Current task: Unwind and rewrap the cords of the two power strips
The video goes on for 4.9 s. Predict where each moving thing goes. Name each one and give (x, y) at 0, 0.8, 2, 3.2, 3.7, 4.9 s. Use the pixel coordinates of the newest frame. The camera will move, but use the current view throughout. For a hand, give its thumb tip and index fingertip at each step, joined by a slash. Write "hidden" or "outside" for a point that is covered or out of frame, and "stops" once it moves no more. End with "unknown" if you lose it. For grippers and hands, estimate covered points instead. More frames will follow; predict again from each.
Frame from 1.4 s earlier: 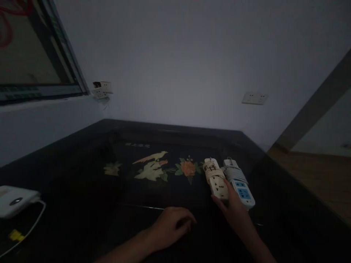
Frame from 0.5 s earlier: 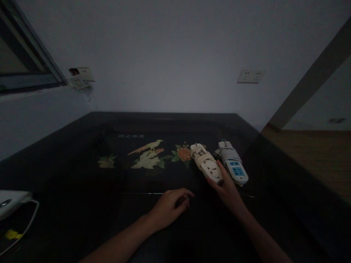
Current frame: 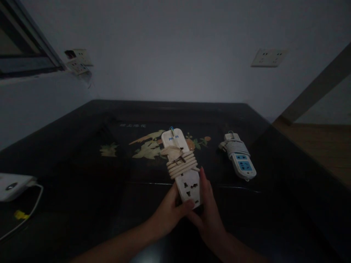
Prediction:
cream-white Philips power strip with cord: (182, 166) (171, 163) (200, 173) (206, 178) (195, 184) (191, 182)
left hand: (194, 200)/(193, 178) (189, 189)/(181, 178) (188, 186)/(185, 181) (194, 207)/(194, 206) (173, 176)/(177, 164) (176, 177)/(175, 171)
right hand: (184, 204)/(202, 171) (190, 202)/(191, 171) (218, 167)/(225, 152) (201, 186)/(198, 176) (191, 199)/(193, 172) (194, 193)/(193, 169)

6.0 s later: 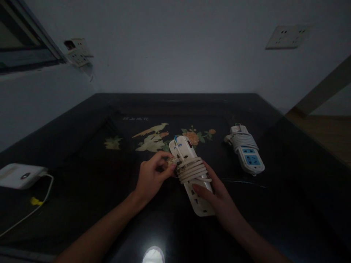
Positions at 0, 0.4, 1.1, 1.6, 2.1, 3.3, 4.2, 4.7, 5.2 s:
cream-white Philips power strip with cord: (191, 173) (191, 174) (190, 176) (188, 180) (188, 208) (184, 233) (254, 92) (213, 53) (227, 144)
left hand: (175, 164)/(173, 159) (175, 168)/(175, 164) (174, 166)/(172, 161) (156, 146)/(160, 147) (172, 161)/(178, 161) unknown
right hand: (194, 183)/(196, 160) (194, 187)/(197, 157) (193, 188)/(192, 165) (195, 192)/(193, 167) (207, 235)/(191, 171) (211, 246)/(192, 192) (283, 102)/(277, 59) unknown

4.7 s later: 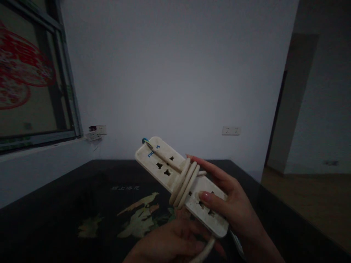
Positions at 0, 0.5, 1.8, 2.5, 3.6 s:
cream-white Philips power strip with cord: (183, 185) (195, 226) (184, 215) (205, 193) (187, 223)
left hand: (203, 241)/(216, 252) (176, 190)/(183, 185) unknown
right hand: (198, 196)/(192, 160) (219, 231)/(194, 188) (201, 218)/(184, 188) (208, 193)/(202, 176) (199, 222)/(187, 193)

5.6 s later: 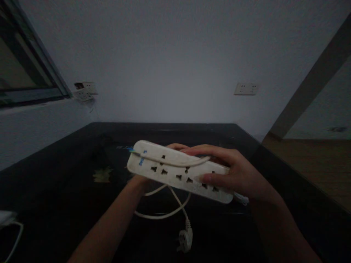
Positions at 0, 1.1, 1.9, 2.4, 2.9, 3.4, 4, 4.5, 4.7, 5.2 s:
cream-white Philips power strip with cord: (181, 172) (176, 153) (191, 179) (168, 142) (162, 139) (159, 137) (145, 127) (141, 127) stops
left hand: (178, 151)/(182, 147) (170, 159)/(174, 157) (185, 173)/(191, 175) (165, 144)/(167, 142) (158, 138)/(163, 140) (151, 135)/(161, 138) (141, 129)/(148, 128) (137, 128)/(142, 126) (137, 128)/(141, 127) (141, 130)/(139, 129)
right hand: (199, 179)/(186, 153) (200, 151)/(194, 150) (199, 143)/(195, 139) (209, 136)/(204, 130) (196, 148)/(187, 143) (190, 157)/(185, 147) (188, 166)/(186, 160) (198, 170)/(189, 170) (201, 183)/(190, 186) (186, 178)/(182, 175)

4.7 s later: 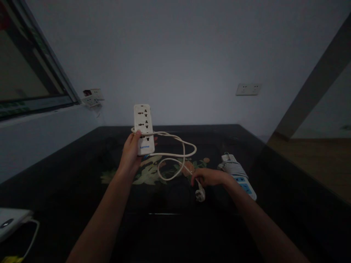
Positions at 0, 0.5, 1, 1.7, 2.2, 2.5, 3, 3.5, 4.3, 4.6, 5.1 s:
cream-white Philips power strip with cord: (144, 130) (145, 129) (155, 129) (168, 132) (170, 134) (169, 134) (169, 135) (171, 137) (186, 146) (185, 148) (182, 148)
left hand: (141, 132)/(145, 130) (144, 133)/(143, 132) (154, 136)/(151, 132) (166, 145)/(161, 131) (166, 146)/(161, 130) (165, 145)/(161, 129) (165, 143)/(159, 129) (169, 147)/(162, 131) (182, 160)/(179, 139) stops
right hand: (204, 184)/(194, 187) (189, 179)/(185, 176) (195, 153)/(193, 153) (201, 148)/(198, 149) (205, 141)/(201, 145) (205, 141)/(202, 144) (223, 132)/(218, 136) (209, 147)/(207, 148) (198, 183)/(198, 173) (200, 189)/(189, 167) (199, 189)/(195, 171)

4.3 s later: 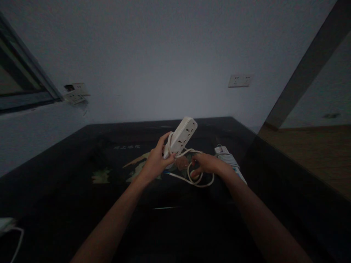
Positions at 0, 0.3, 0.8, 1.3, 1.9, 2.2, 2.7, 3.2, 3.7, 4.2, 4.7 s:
cream-white Philips power strip with cord: (179, 140) (178, 142) (176, 143) (166, 137) (161, 135) (162, 135) (163, 136) (183, 145) (186, 151) (192, 153) (195, 159)
left hand: (175, 155)/(171, 134) (176, 155)/(172, 135) (174, 153)/(170, 135) (163, 146)/(159, 129) (158, 144)/(153, 125) (159, 144)/(153, 126) (159, 144)/(154, 127) (173, 158)/(175, 137) (174, 164)/(179, 140) (174, 169)/(180, 143) (177, 171)/(182, 139)
right hand: (193, 176)/(192, 167) (195, 181)/(184, 161) (194, 182)/(190, 165) (186, 169)/(188, 158) (181, 174)/(181, 167) (183, 168)/(183, 166) (196, 146)/(197, 142) (212, 127)/(208, 125) (207, 134)/(201, 132) (208, 143)/(207, 147) (196, 150)/(196, 155)

